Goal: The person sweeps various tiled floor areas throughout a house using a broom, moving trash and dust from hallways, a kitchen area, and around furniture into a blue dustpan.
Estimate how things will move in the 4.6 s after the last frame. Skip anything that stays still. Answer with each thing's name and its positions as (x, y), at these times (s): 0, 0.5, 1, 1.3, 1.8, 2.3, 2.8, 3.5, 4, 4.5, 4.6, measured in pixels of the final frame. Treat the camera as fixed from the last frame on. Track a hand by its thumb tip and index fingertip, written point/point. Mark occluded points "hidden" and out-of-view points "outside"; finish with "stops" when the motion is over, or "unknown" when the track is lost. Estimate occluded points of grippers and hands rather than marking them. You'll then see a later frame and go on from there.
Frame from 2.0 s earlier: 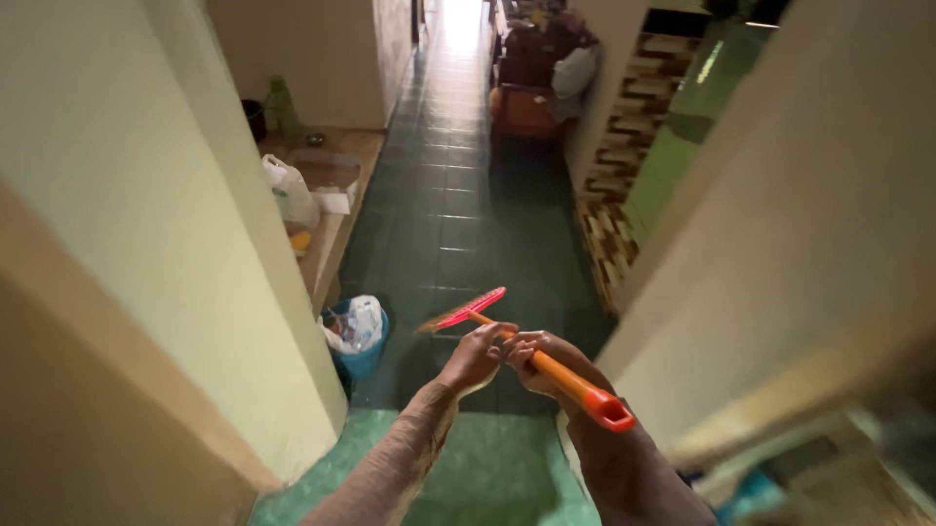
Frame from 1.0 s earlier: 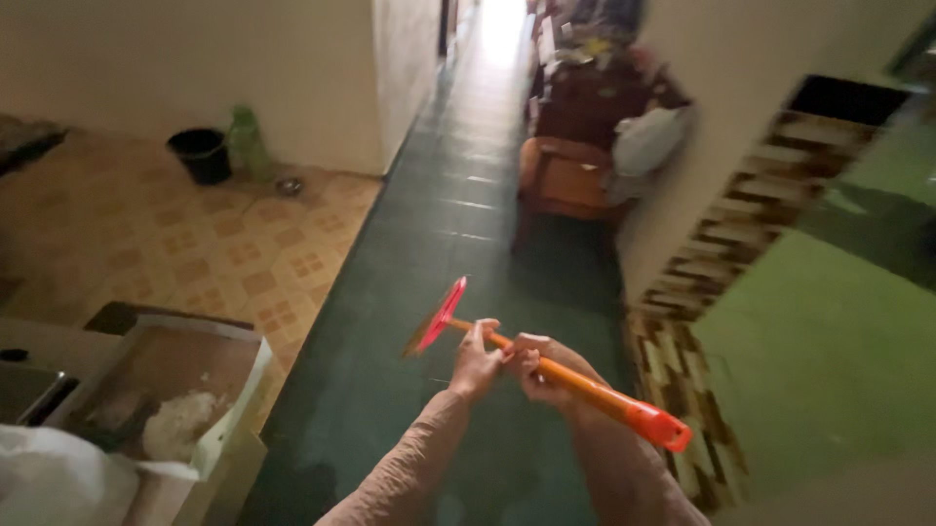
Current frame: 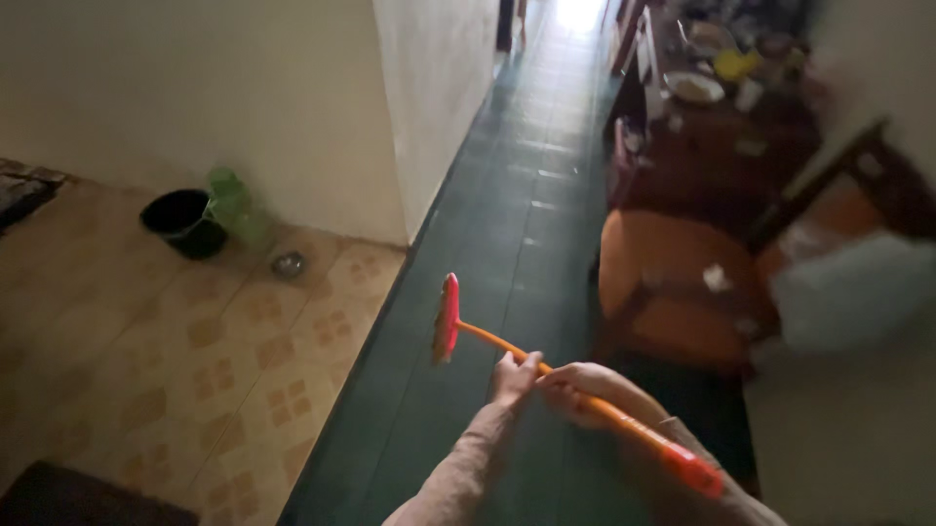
orange-handled broom with pink head: (538, 365) (508, 276) (479, 257) (460, 257) (418, 292) (469, 235) (473, 249) (464, 238) (429, 291) (402, 234) (390, 245)
left hand: (538, 353)/(528, 357) (420, 332)/(423, 327) (374, 309)/(377, 307) (362, 342)/(367, 339) (375, 356)/(375, 355) (378, 381)/(374, 379) (404, 411)/(404, 408) (376, 423)/(373, 423) (372, 395)/(367, 394) (366, 380)/(361, 382) (375, 382)/(370, 384)
right hand: (548, 373)/(557, 383) (511, 294)/(525, 297) (483, 274)/(489, 280) (463, 274)/(469, 278) (433, 312)/(434, 312) (482, 229)/(469, 248) (481, 292)/(469, 302) (467, 264)/(446, 276) (468, 263)/(434, 269) (419, 237)/(420, 242) (414, 255)/(416, 258)

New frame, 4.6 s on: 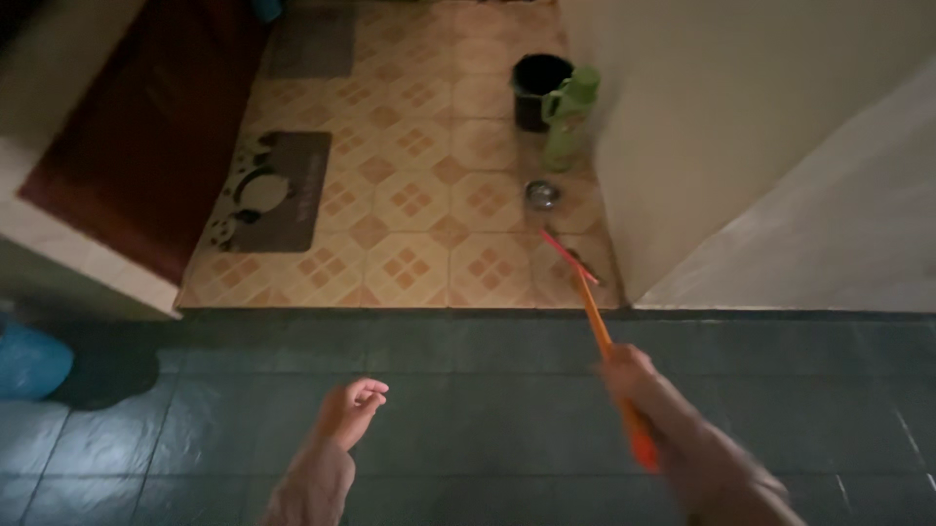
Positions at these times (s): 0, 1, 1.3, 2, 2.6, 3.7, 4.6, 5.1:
orange-handled broom with pink head: (601, 336) (597, 498) outside (503, 514) (480, 423) (375, 386) (363, 412) (378, 362)
left hand: (379, 397)/(383, 391) (327, 503)/(335, 493) (316, 517)/(324, 503) outside/(304, 520) (254, 507)/(260, 495) outside/(216, 519) outside outside
right hand: (602, 377)/(604, 381) (570, 522)/(573, 511) outside (492, 520)/(490, 516) (492, 447)/(484, 439) (398, 409)/(396, 376) (394, 442)/(392, 432) (457, 415)/(453, 397)

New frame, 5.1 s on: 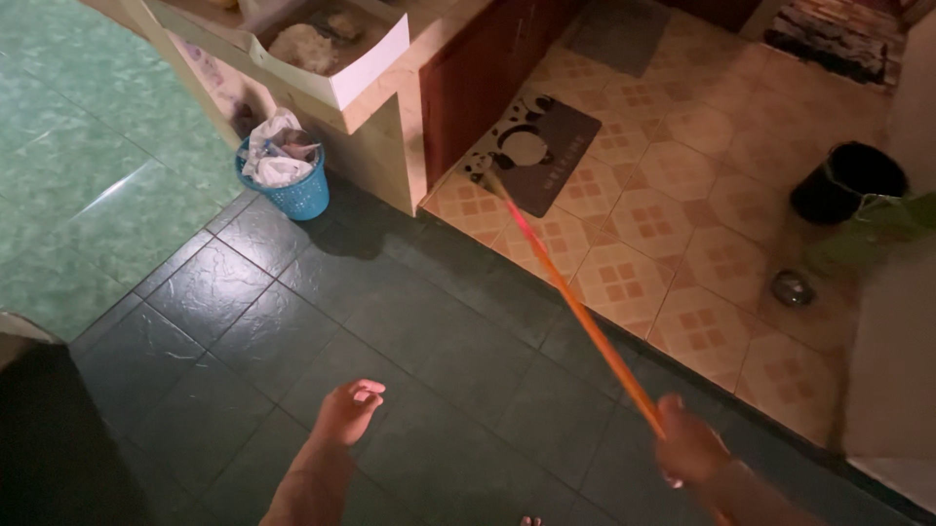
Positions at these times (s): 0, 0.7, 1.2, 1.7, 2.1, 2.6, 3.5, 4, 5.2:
orange-handled broom with pink head: (603, 343) (586, 361) (476, 401) (527, 336) (448, 339) (460, 306) (502, 325) (509, 318) outside
left hand: (379, 398)/(381, 389) (375, 400)/(379, 392) (367, 395)/(374, 388) (360, 389)/(362, 380) (310, 390)/(312, 381) (302, 409)/(300, 402) (397, 484)/(393, 476) outside outside
right hand: (666, 436)/(664, 417) (623, 422)/(623, 396) (487, 430)/(488, 423) (526, 374)/(524, 349) (473, 362)/(462, 346) (470, 319)/(455, 301) (516, 332)/(503, 319) (546, 334)/(540, 325) outside/(634, 517)

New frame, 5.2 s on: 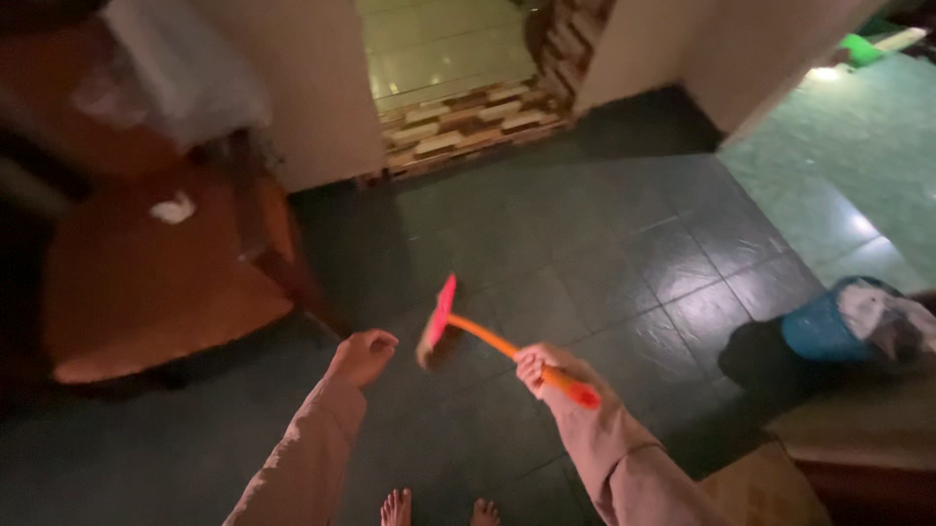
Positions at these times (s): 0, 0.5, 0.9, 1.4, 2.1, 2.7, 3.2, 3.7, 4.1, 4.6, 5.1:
orange-handled broom with pink head: (505, 348) (425, 409) outside (469, 397) (407, 463) (505, 357) (554, 322) (456, 206) (478, 233) (448, 218) (517, 210)
left hand: (389, 347)/(393, 339) (269, 412)/(274, 404) outside/(194, 525) (232, 506)/(237, 492) (291, 434)/(297, 421) (318, 400)/(323, 392) (363, 338)/(366, 331) (376, 292)/(378, 287) (365, 265)/(368, 262) (373, 246)/(376, 244) (386, 228)/(390, 229)
right hand: (517, 349)/(527, 356) (454, 413)/(449, 419) outside (483, 408)/(481, 413) (438, 462)/(436, 463) (523, 373)/(520, 366) (565, 338)/(571, 341) (505, 251)/(488, 232) (487, 243)/(495, 245) (462, 233)/(463, 237) (512, 226)/(518, 234)

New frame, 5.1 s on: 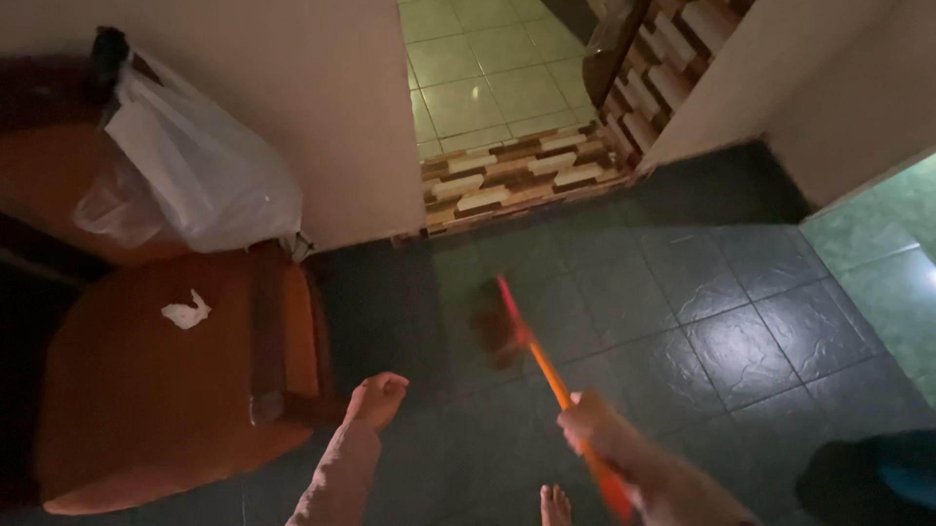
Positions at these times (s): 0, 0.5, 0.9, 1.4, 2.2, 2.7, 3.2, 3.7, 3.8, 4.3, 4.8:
orange-handled broom with pink head: (557, 387) (465, 331) (515, 303) (509, 342) (549, 368) (465, 384) (383, 357) (419, 340) (435, 340) (515, 339) (407, 363)
left hand: (400, 385)/(404, 381) (394, 353)/(383, 335) (419, 350)/(406, 331) (425, 379)/(417, 365) (429, 418)/(424, 403) (412, 421)/(407, 405) (395, 424)/(385, 406) (407, 415)/(399, 395) (411, 412)/(403, 393) (428, 411)/(419, 391) (417, 423)/(404, 403)
right hand: (551, 411)/(556, 419) (489, 342)/(489, 354) (524, 313)/(529, 318) (558, 372)/(550, 370) (583, 405)/(577, 401) (494, 407)/(479, 394) (401, 371)/(390, 367) (440, 345)/(438, 351) (462, 347)/(464, 353) (569, 366)/(568, 367) (424, 371)/(423, 372)

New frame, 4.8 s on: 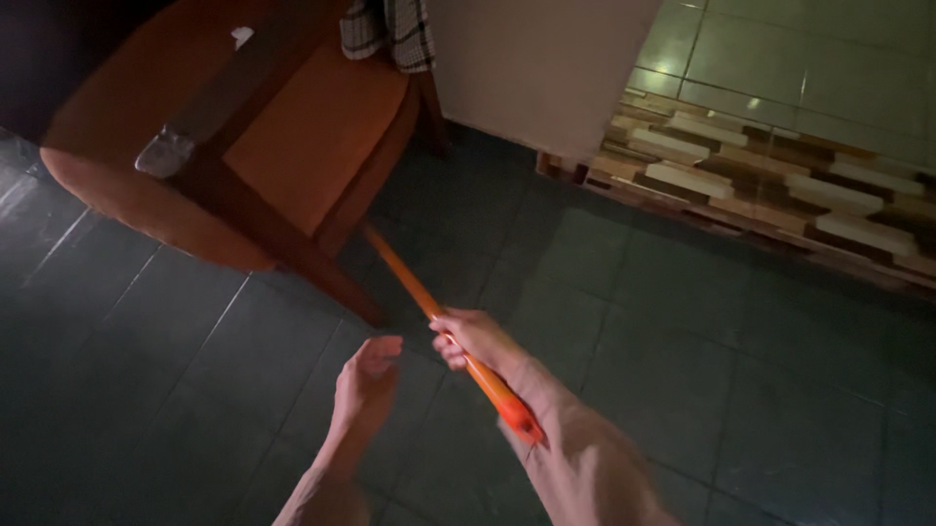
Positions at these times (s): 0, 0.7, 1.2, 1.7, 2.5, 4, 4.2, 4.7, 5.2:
orange-handled broom with pink head: (424, 300) (592, 400) outside outside outside (568, 344) (649, 355) (648, 254) (816, 340)
left hand: (389, 368)/(395, 338) (428, 412)/(435, 391) (483, 466)/(492, 447) (399, 472)/(411, 452) (452, 458)/(464, 440) (527, 304)/(547, 308) (497, 264)/(520, 261) (540, 203)/(554, 199) (611, 185)/(623, 183)
right hand: (435, 321)/(434, 322) (648, 442)/(669, 456) outside outside outside (614, 434)/(595, 424) (637, 388)/(619, 406) (665, 373)/(635, 322) (794, 331)/(776, 328)

